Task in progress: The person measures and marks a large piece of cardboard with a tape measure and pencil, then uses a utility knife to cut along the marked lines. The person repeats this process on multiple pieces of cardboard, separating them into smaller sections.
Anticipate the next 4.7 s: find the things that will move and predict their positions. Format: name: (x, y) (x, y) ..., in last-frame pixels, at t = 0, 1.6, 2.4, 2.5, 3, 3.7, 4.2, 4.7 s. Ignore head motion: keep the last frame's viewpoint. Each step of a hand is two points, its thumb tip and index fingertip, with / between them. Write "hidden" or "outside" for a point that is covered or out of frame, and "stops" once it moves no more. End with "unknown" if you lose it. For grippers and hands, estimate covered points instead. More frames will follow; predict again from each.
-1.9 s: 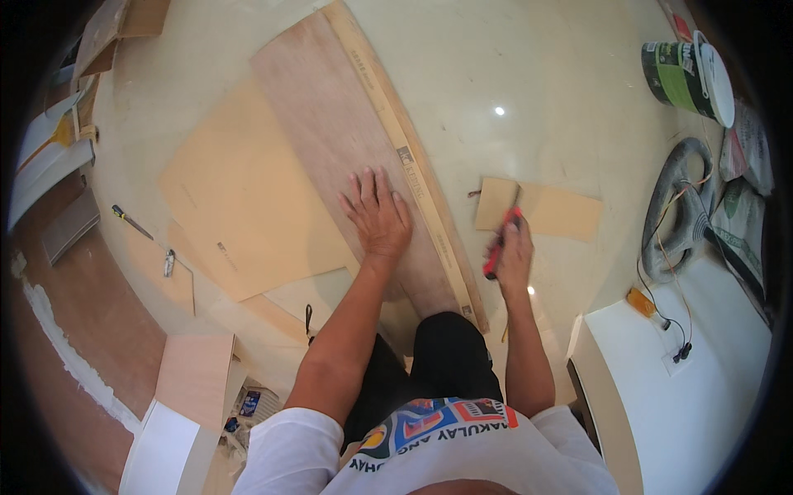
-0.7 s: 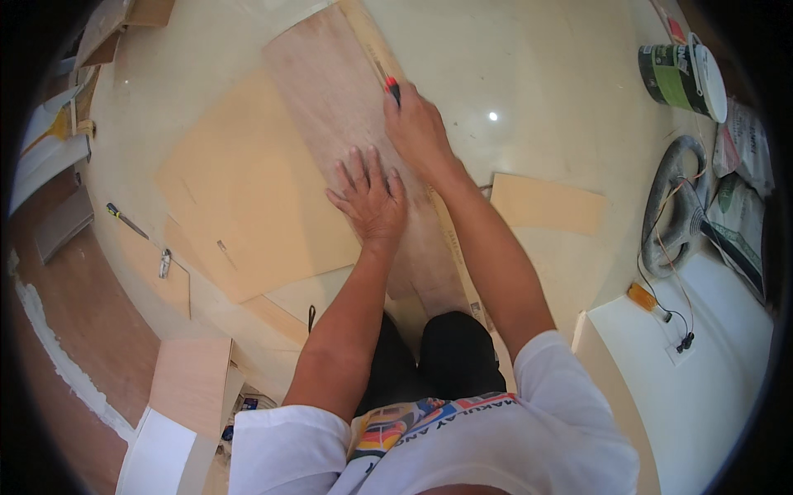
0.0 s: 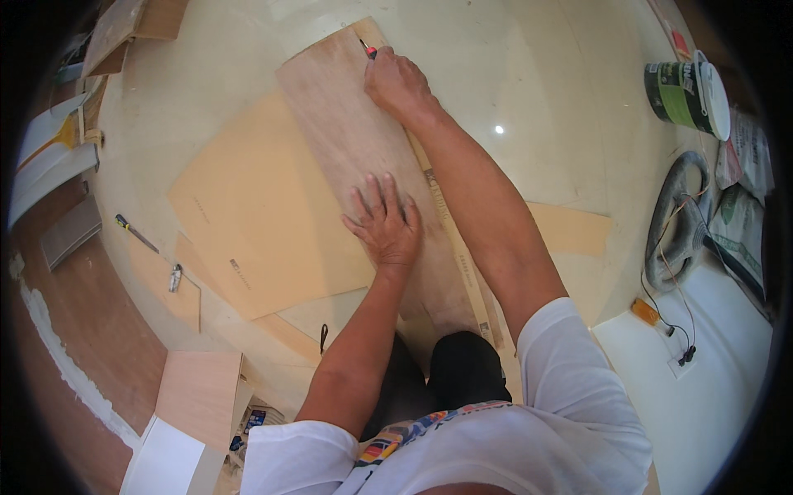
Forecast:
red and black utility knife: (372, 53) (466, 299) (434, 178) (421, 129) (377, 76) (411, 127) (376, 75) (394, 110)
right hand: (380, 74)/(385, 68) (465, 310)/(474, 310) (424, 180)/(432, 183) (409, 137)/(421, 142) (375, 86)/(389, 88) (408, 138)/(416, 139) (381, 88)/(387, 87) (400, 123)/(409, 122)

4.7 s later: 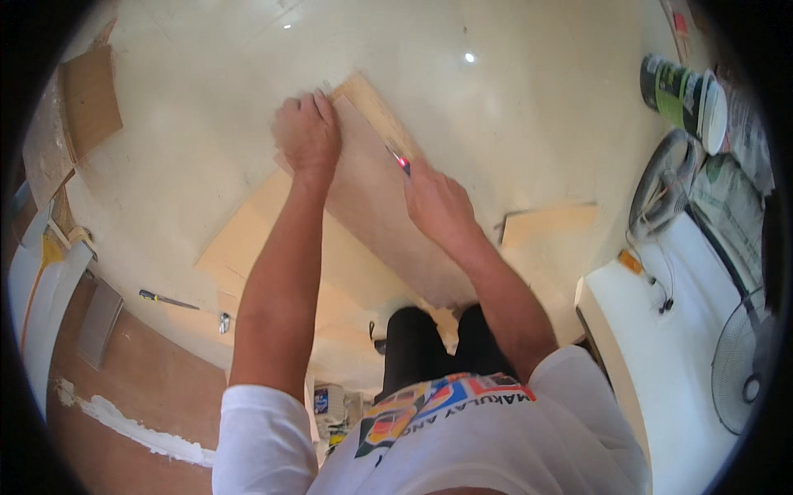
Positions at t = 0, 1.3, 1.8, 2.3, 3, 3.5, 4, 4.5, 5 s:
red and black utility knife: (405, 166) (404, 164) (412, 141) (390, 147) (377, 110) (437, 121) (449, 268) (446, 220) (410, 168)
left hand: (322, 94)/(317, 105) (321, 90)/(316, 99) (318, 90)/(315, 101) (319, 90)/(314, 100) (324, 93)/(319, 102) (324, 92)/(319, 101) (312, 84)/(298, 73) (399, 201)/(372, 181) (404, 198)/(379, 177)
right hand: (415, 182)/(421, 177) (417, 184)/(421, 180) (413, 159)/(426, 158) (399, 164)/(407, 160) (379, 124)/(371, 98) (416, 139)/(419, 127) (439, 266)/(442, 255) (439, 229)/(443, 222) (417, 193)/(425, 175)

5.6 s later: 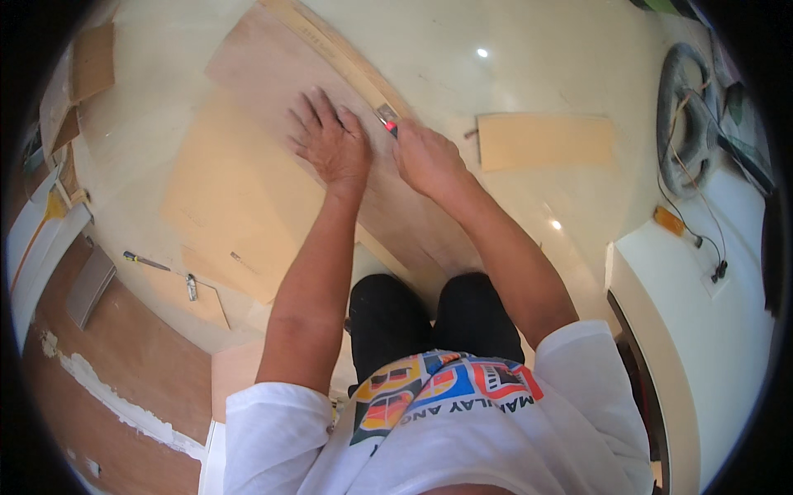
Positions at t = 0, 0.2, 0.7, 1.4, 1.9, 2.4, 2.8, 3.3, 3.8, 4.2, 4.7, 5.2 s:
red and black utility knife: (393, 129) (424, 172) (390, 101) (411, 155) (456, 173) (327, 30) (329, 38) (337, 35) (351, 28) (347, 17) (358, 30) (382, 78)
left hand: (344, 109)/(312, 90) (341, 108)/(312, 90) (344, 109)/(314, 90) (340, 108)/(311, 88) (339, 107)/(310, 87) (363, 116)/(333, 101) (365, 115)/(336, 100) (365, 114)/(339, 98) (376, 112)/(351, 97) (382, 113)/(356, 97) (369, 119)/(343, 102) (352, 119)/(325, 102)
right hand: (400, 142)/(409, 139) (432, 187)/(440, 184) (390, 116)/(406, 115) (419, 167)/(427, 166) (449, 182)/(460, 179) (333, 45)/(337, 30) (339, 49)/(339, 31) (343, 49)/(342, 29) (353, 47)/(357, 24) (348, 37)/(354, 17) (345, 44)/(351, 37) (379, 80)/(394, 82)

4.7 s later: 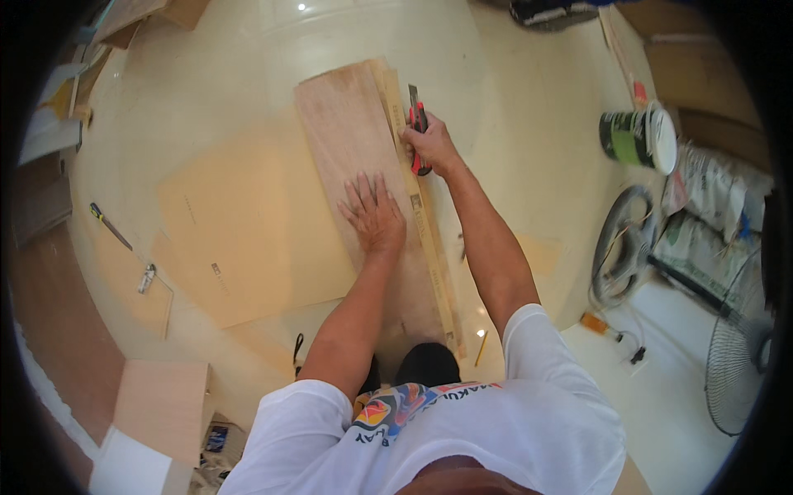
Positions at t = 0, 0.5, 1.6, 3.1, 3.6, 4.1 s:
red and black utility knife: (418, 126) (419, 172) (423, 264) (425, 267) (427, 272) (451, 288)
left hand: (390, 199)/(377, 176) (380, 194)/(366, 170) (382, 189)/(366, 165) (397, 227)/(380, 202) (408, 250)/(392, 224) (402, 252)/(387, 227)
right hand: (404, 133)/(409, 129) (418, 173)/(423, 178) (426, 279)/(429, 274) (431, 281)/(431, 279) (429, 286)/(433, 282) (447, 301)/(450, 300)

